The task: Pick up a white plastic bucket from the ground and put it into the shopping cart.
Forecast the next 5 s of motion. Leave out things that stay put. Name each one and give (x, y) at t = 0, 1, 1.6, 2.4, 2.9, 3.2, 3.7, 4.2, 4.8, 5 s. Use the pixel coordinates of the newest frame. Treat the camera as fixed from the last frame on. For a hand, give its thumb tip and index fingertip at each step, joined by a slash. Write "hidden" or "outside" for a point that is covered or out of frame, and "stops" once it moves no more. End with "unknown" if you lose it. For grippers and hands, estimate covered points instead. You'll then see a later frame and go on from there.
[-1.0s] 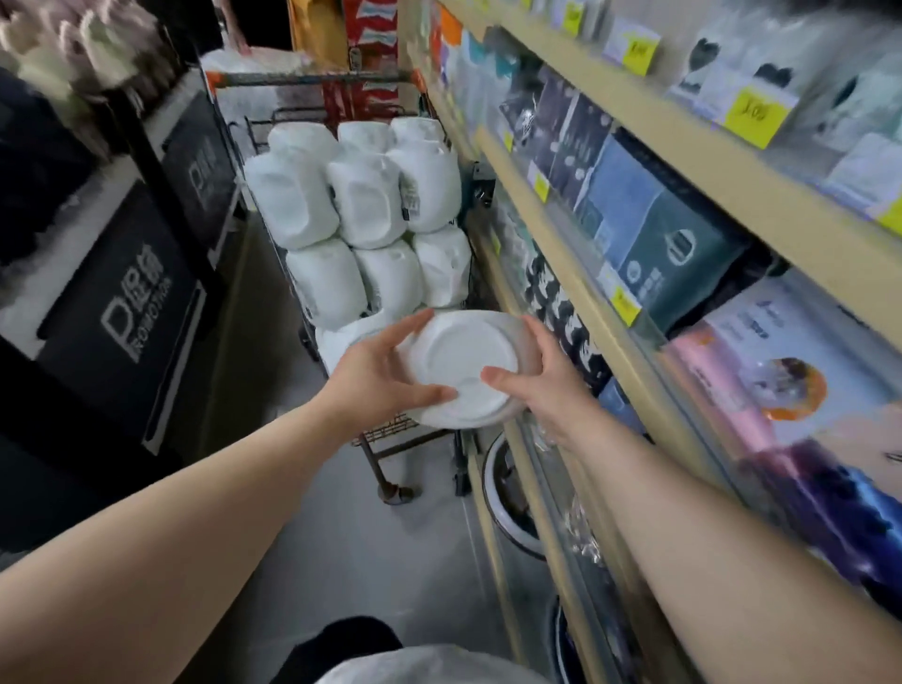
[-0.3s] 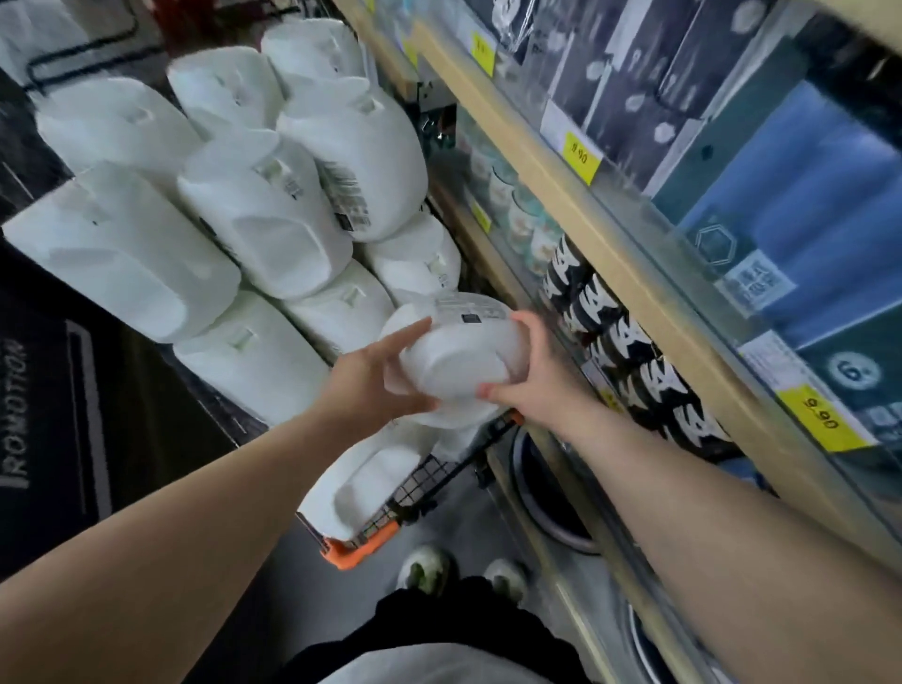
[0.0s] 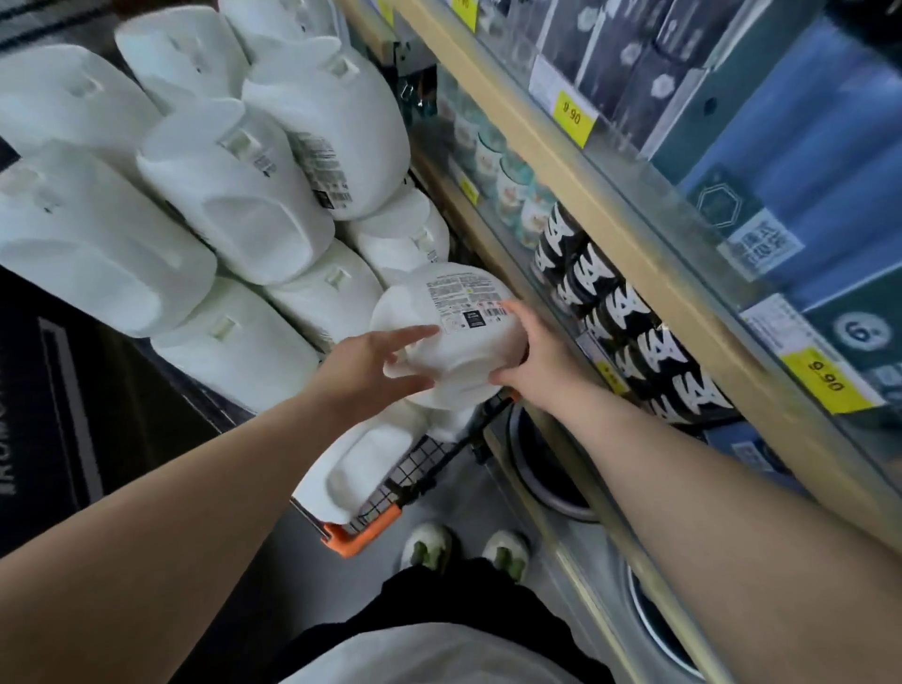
left hand: (437, 382)/(438, 328) outside unknown
right hand: (491, 372)/(502, 297) outside unknown

